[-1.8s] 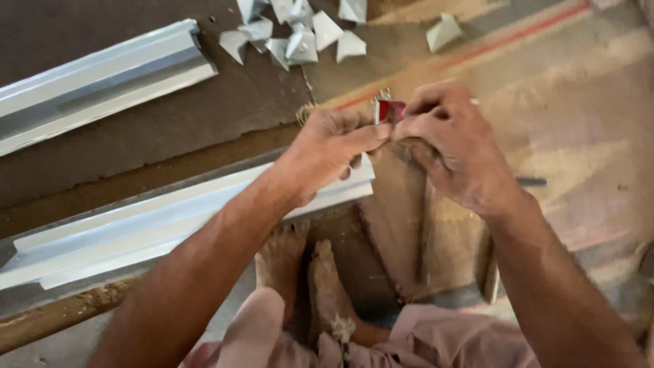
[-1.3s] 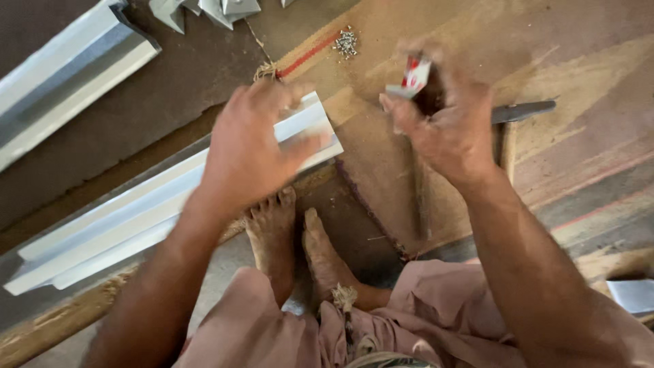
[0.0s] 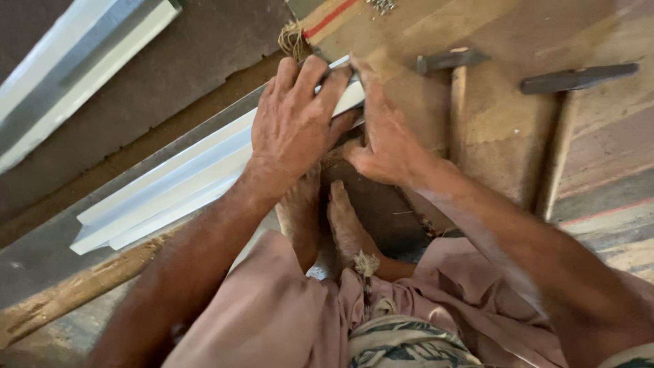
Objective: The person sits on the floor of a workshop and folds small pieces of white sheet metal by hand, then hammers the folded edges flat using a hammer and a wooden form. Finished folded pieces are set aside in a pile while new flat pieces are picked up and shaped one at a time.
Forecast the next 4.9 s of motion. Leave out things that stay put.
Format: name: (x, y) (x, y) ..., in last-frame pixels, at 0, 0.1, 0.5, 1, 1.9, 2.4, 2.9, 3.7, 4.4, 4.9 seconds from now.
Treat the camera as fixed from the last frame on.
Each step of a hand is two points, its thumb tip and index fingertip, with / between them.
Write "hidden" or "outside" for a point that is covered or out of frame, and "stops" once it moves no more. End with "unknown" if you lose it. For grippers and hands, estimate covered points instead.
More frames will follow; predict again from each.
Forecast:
long white folded metal channel: (217, 169) (217, 167) (221, 166) (219, 162) (206, 170) (196, 176) (189, 165) (130, 135) (151, 150) (157, 152)
small wooden-handled hammer: (457, 107) (457, 107) (456, 118) (412, 115) (423, 128) (419, 135) (416, 140) stops
large hammer with long dark head: (562, 128) (562, 128) (562, 128) (562, 128) (562, 128) (562, 128) (562, 128) (562, 128) (549, 123) (549, 99)
red and white metal corner piece: (356, 87) (355, 88) (349, 89) (344, 90) (340, 90) (345, 98) (329, 70) (299, 19) (332, 61) (333, 58)
left hand: (348, 120)/(343, 72) (349, 119)/(340, 73) (350, 112)/(333, 75) (345, 117)/(330, 77) (342, 113)/(327, 74) (344, 116)/(350, 51) (338, 54)/(335, 50) outside/(311, 11) (335, 31)/(345, 56) (331, 29)/(345, 54)
right hand: (356, 139)/(362, 54) (368, 143)/(364, 60) (442, 139)/(460, 109) (396, 137)/(405, 106) (420, 148)/(440, 115) (376, 125)/(354, 90) (395, 13)/outside (362, 52)/(360, 46) (483, 114)/(506, 98) (528, 155)/(522, 163)

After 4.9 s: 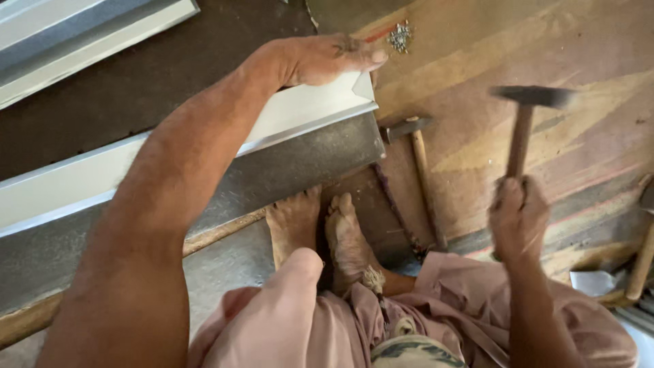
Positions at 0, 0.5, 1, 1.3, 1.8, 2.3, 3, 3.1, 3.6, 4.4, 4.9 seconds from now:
long white folded metal channel: (174, 158) (171, 156) (161, 158) (160, 153) (157, 152) (156, 152) (138, 155) (147, 201) (220, 197) (229, 189) (263, 268)
large hammer with long dark head: (522, 143) (419, 134) (401, 127) (433, 126) (412, 116) (407, 113) (498, 126) (514, 126) (504, 133) stops
red and white metal corner piece: (364, 87) (362, 85) (363, 83) (363, 82) hidden hidden hidden hidden (350, 80) hidden hidden
left hand: (379, 63)/(368, 85) (381, 59)/(384, 59) (380, 62)/(379, 60) (372, 57)/(377, 61) (374, 49)/(374, 59) (373, 45)/(374, 49) (394, 84)/(379, 59) (395, 129)/(402, 92) (341, 126)/(370, 81) (347, 139)/(370, 82) (370, 226)/(397, 177)
right hand: (511, 185)/(503, 192) (418, 173)/(435, 168) (423, 176)/(438, 162) (426, 164)/(443, 162) (420, 159)/(428, 163) (409, 151)/(410, 150) (496, 155)/(498, 171) (516, 136)/(533, 125) (397, 49)/(405, 38) (376, 143)/(380, 136) (401, 195)/(367, 186)

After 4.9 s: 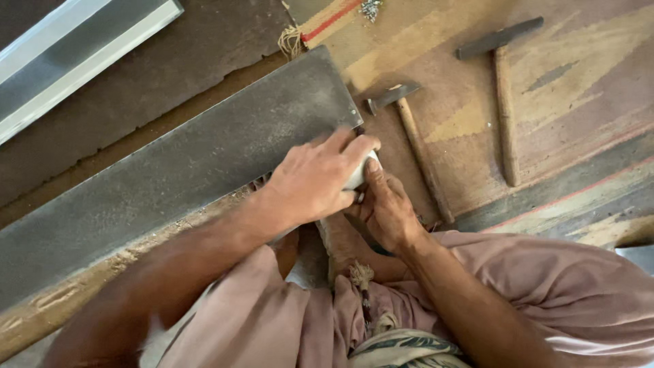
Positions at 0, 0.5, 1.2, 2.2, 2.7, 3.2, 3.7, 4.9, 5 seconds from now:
long white folded metal channel: (245, 240) (245, 190) (223, 214) (211, 217) (187, 223) (190, 222) (206, 223) (165, 205) (158, 212)
small wooden-handled hammer: (417, 141) (417, 141) (417, 141) (417, 141) (417, 141) (417, 141) (417, 141) (375, 135) (393, 156)
large hammer with long dark head: (504, 94) (504, 94) (491, 100) (431, 142) (580, 57) (625, 85) (494, 100) (477, 122) (477, 122)
left hand: (350, 197)/(371, 144) (346, 135)/(352, 93) (352, 132)/(362, 88) (352, 137)/(354, 80) (349, 134)/(354, 81) (349, 133)/(353, 87) (323, 128)/(344, 89) (279, 133)/(274, 73) (282, 135)/(276, 76)
right hand: (380, 162)/(350, 160) (360, 110)/(336, 118) (493, 136)/(501, 145) (448, 177)/(431, 206) (522, 169)/(514, 168) (536, 191)/(530, 174) (487, 141)/(516, 121) (396, 168)/(396, 138) (411, 189)/(416, 148)

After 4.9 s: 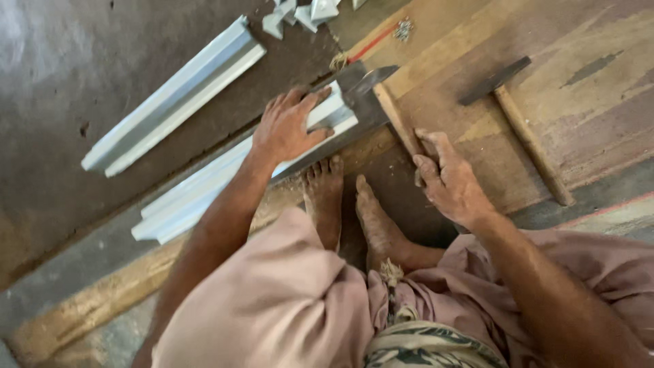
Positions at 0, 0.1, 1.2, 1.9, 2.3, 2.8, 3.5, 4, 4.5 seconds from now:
long white folded metal channel: (240, 169) (235, 173) (167, 332) (167, 332) (167, 332) (167, 332) hidden hidden hidden
white folded metal channel: (176, 99) (176, 99) (176, 99) (157, 96) (140, 83) (130, 106) (223, 153) (223, 153) (230, 163)
small wooden-handled hammer: (401, 125) (410, 137) (458, 229) (440, 123) stops
white metal corner piece: (273, 25) (273, 25) (273, 25) (273, 25) (273, 25) (273, 25) (276, 27) (345, 104) (402, 113)
left hand: (328, 133)/(325, 87) (330, 135)/(326, 89) (214, 207)/(199, 185) (235, 72)/(218, 13) (221, 58)/(198, 9) (237, 70)/(217, 21) (280, 35)/(270, 36) (328, 117)/(330, 115) (337, 128)/(328, 90)
right hand: (424, 156)/(426, 131) (434, 171)/(440, 135) (500, 240)/(483, 214) (501, 171)/(517, 152) (493, 173)/(506, 154) (488, 173)/(506, 164) (479, 177)/(498, 166) (377, 138)/(393, 87) (394, 121)/(398, 91)

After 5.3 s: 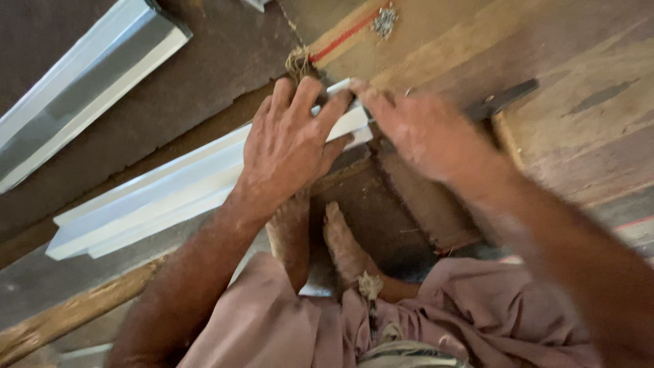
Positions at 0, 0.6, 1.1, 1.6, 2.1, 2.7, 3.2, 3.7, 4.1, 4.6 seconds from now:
white folded metal channel: (209, 182) (206, 186) (223, 188) (225, 181) (218, 185) (196, 192) (186, 171) (158, 167) (162, 172) (174, 185)
small wooden-handled hammer: (430, 169) (430, 169) (430, 171) (436, 123) (424, 153) stops
white metal corner piece: (363, 123) (354, 106) (361, 115) (358, 115) (358, 117) (352, 118) (333, 82) (313, 42) (319, 46) (338, 77)
left hand: (342, 144)/(343, 97) (348, 141)/(343, 96) (358, 134)/(344, 96) (351, 135)/(342, 98) (352, 132)/(339, 97) (349, 134)/(354, 95) (339, 74)/(339, 75) (306, 13)/(337, 34) (316, 13)/(339, 26) (337, 54)/(358, 64)
right hand: (392, 119)/(359, 77) (360, 158)/(361, 75) (429, 180)/(443, 160) (409, 138)/(422, 111) (414, 162)/(423, 131) (390, 114)/(375, 93) (394, 15)/(400, 9) (431, 20)/(431, 17) (332, 84)/(334, 78) (487, 144)/(524, 122)

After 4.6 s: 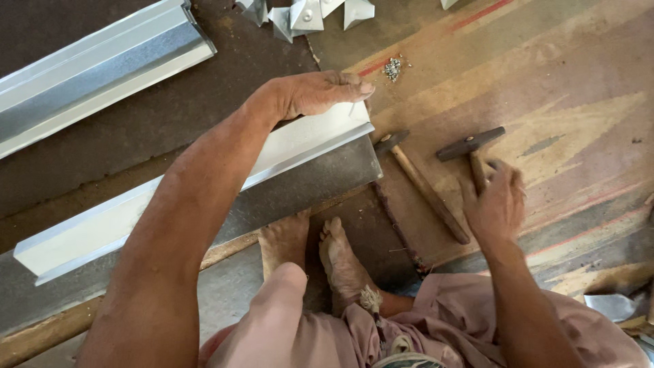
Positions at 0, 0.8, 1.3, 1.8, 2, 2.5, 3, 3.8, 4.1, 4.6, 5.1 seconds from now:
white folded metal channel: (196, 192) (191, 194) (192, 188) (190, 186) (190, 185) (206, 178) (221, 234) (243, 214) (239, 218) (271, 287) (248, 254)
large hammer with long dark head: (480, 179) (399, 143) (444, 156) (403, 146) (646, 34) (481, 116) (506, 162) stops
white metal corner piece: (359, 110) (360, 107) (360, 106) (359, 102) (358, 101) (360, 115) (363, 131) (357, 124) (355, 128) (372, 216) (380, 191)
left hand: (368, 91)/(369, 102) (371, 84)/(370, 95) (369, 82)/(360, 93) (372, 74)/(370, 84) (370, 71)/(369, 83) (388, 83)/(383, 82) (357, 166)/(388, 128) (353, 164)/(373, 125) (348, 167)/(370, 128) (358, 242)/(378, 191) (372, 206)/(390, 172)
right hand: (465, 178)/(492, 162) (407, 186)/(424, 190) (445, 183)/(457, 182) (429, 187)/(445, 175) (543, 188)/(567, 174) (479, 172)/(464, 175) (436, 94)/(439, 80) (395, 170)/(396, 168) (378, 170)/(384, 169) (396, 196)/(379, 194) (396, 185)/(372, 186)

